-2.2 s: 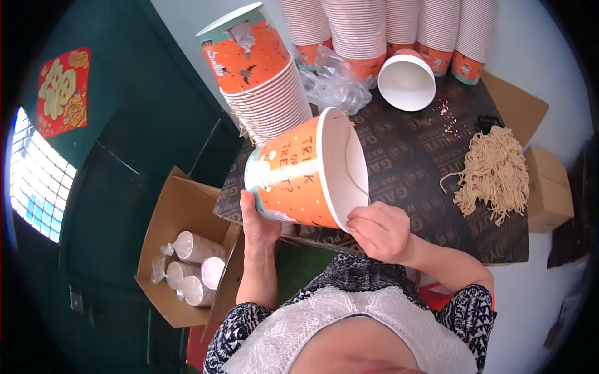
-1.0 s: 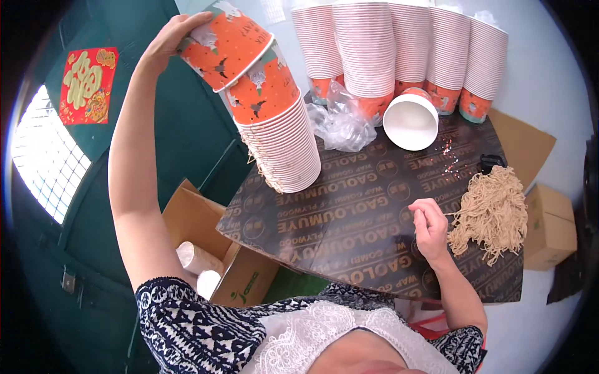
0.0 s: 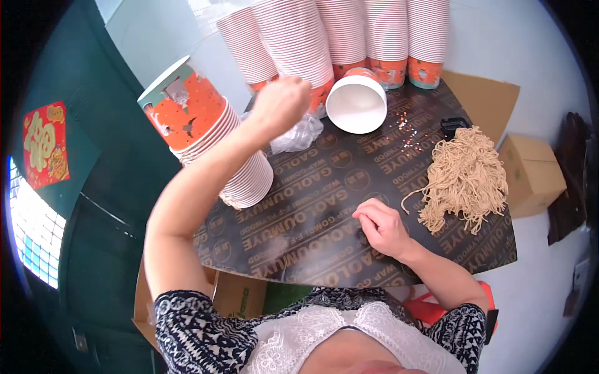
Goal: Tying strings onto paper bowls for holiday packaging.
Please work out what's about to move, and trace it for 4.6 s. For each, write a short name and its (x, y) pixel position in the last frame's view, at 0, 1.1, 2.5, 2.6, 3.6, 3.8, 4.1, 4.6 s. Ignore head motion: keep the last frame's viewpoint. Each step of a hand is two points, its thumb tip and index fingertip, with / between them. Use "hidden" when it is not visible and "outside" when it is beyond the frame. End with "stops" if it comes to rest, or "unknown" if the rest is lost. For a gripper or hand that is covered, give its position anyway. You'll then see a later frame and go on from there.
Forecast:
orange Halloween paper bucket: (357, 103) (353, 109) (309, 197) stops
piece of tan twine: hidden hidden hidden hidden (365, 219) (361, 237) (360, 234) (336, 265)
left hand: (307, 98)/(301, 94) (338, 88)/(342, 86) (274, 168)/(273, 169) (263, 164)/(262, 160) (341, 258)/(332, 226) (351, 259)/(348, 240) (341, 262)/(343, 262) (317, 264)/(319, 262)
right hand: (362, 217)/(358, 216) (359, 224)/(355, 223) (431, 175)/(430, 175) (439, 176)/(439, 177) (370, 206)/(366, 211) (364, 227)/(362, 231) (377, 232)/(384, 214) (343, 268)/(343, 264)

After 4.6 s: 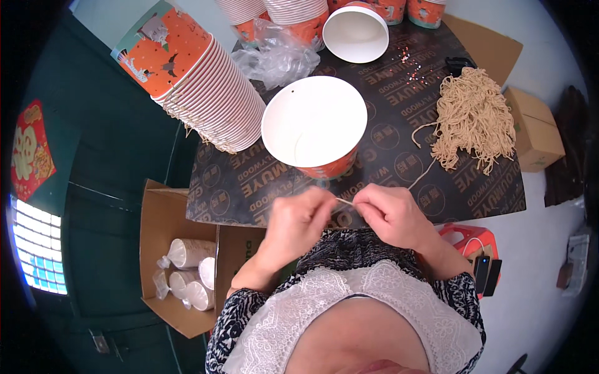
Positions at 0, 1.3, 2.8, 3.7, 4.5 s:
orange Halloween paper bucket: (314, 128) (319, 125) (313, 137) (327, 138) (327, 138)
piece of tan twine: (351, 203) (412, 158) (407, 160) (416, 154) (388, 167)
left hand: (330, 203)/(331, 201) (307, 166)/(316, 162) (341, 182)/(341, 180) (385, 67)/(380, 67) (368, 85)/(369, 84)
right hand: (359, 206)/(359, 201) (348, 160)/(351, 146) (353, 179)/(358, 174) (381, 186)/(374, 175) (396, 151)/(390, 142)

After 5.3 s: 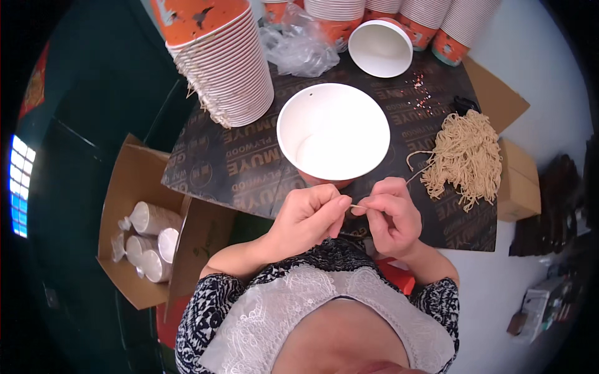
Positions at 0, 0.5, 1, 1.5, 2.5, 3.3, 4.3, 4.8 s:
piece of tan twine: (357, 207) (392, 194) (373, 184) (371, 182) (377, 175) (374, 179) (384, 163) (384, 157)
left hand: (343, 197)/(334, 223) (343, 203)/(339, 209) (327, 192)/(321, 167) (318, 190)/(318, 173) (359, 167)/(357, 166) (358, 164)/(353, 171) (369, 174)/(368, 176) (369, 173)/(370, 171)
right hand: (367, 206)/(365, 202) (354, 207)/(354, 198) (371, 189)/(375, 195) (367, 186)/(371, 194) (370, 175)/(374, 180) (368, 182)/(370, 186) (384, 165)/(386, 167) (384, 176)/(384, 162)

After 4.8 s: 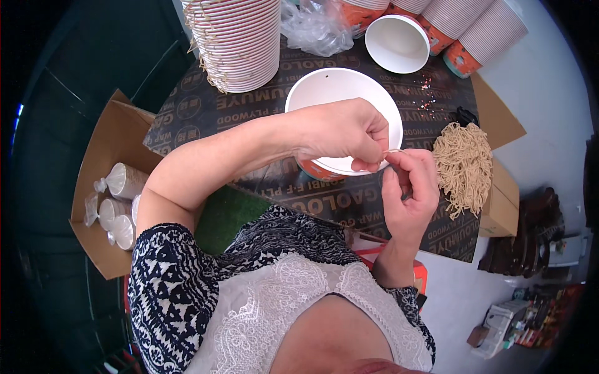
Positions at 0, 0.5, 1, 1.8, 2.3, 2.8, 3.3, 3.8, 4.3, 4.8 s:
piece of tan twine: (392, 151) (394, 156) (391, 151) (392, 159) (389, 162) (383, 162) (388, 169) (381, 170) (375, 174) (374, 177)
left hand: (375, 165)/(375, 163) (376, 165)/(375, 163) (376, 162)/(374, 159) (375, 167)/(373, 164) (375, 166)/(371, 163) (366, 168)/(371, 162) (369, 157)/(378, 149) (365, 163)/(364, 151) (370, 171)/(368, 158) (364, 173)/(366, 163)
right hand: (387, 171)/(391, 156) (389, 168)/(394, 165) (388, 167)/(392, 158) (382, 173)/(389, 170) (380, 177)/(383, 169) (389, 166)/(389, 158) (391, 190)/(389, 179) (395, 176)/(394, 159) (379, 173)/(377, 157) (373, 174)/(375, 169)

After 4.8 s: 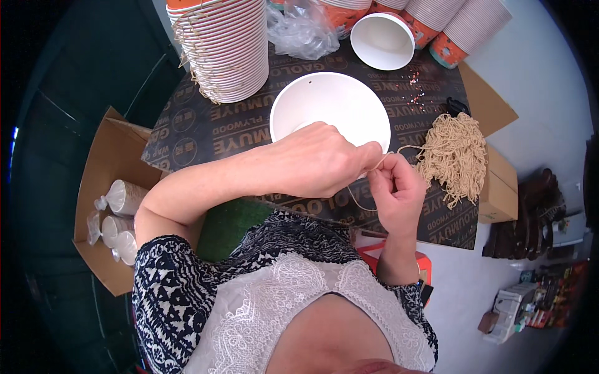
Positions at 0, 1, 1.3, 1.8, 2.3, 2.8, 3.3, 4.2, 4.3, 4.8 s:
piece of tan twine: (369, 174) (358, 170) (356, 170) (347, 167) (347, 169) (362, 183) (370, 186) (365, 190) (366, 190) (375, 186)
left hand: (359, 171)/(360, 162) (346, 158)/(344, 154) (341, 159)/(340, 155) (334, 158)/(331, 154) (334, 163)/(339, 151) (209, 178)/(220, 176) (232, 166)/(240, 173) (232, 166)/(237, 171) (234, 165)/(238, 170) (275, 183)/(284, 179)
right hand: (367, 171)/(369, 167) (362, 186)/(370, 171) (355, 184)/(368, 174) (349, 177)/(358, 170) (357, 174)/(361, 172) (382, 174)/(380, 173) (382, 177)/(381, 177) (377, 182)/(376, 183) (379, 180)/(376, 181) (388, 185)/(380, 179)

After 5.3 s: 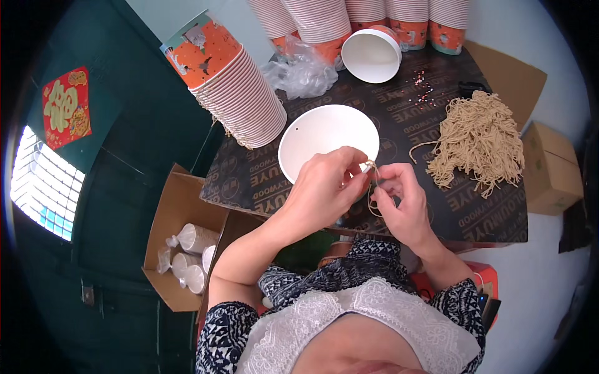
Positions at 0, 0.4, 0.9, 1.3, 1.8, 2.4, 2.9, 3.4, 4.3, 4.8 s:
piece of tan twine: (373, 184) (370, 182) (369, 182) (368, 185) (366, 187) (366, 188) (361, 176) (364, 182) (369, 183) (376, 189)
left hand: (360, 176)/(361, 158) (353, 180)/(355, 164) (357, 170)/(354, 168) (352, 173)/(351, 167) (356, 176)/(353, 170) (355, 175)/(352, 171) (354, 171)/(353, 170) (352, 183)/(348, 175) (338, 177)/(335, 179) (272, 173)/(280, 164)
right hand: (376, 189)/(381, 175) (388, 184)/(386, 167) (376, 181)/(378, 176) (374, 173)/(371, 174) (371, 167)/(370, 169) (368, 172)/(368, 168) (367, 175)/(367, 170) (368, 172)/(360, 173) (378, 179)/(378, 182) (387, 171)/(384, 177)

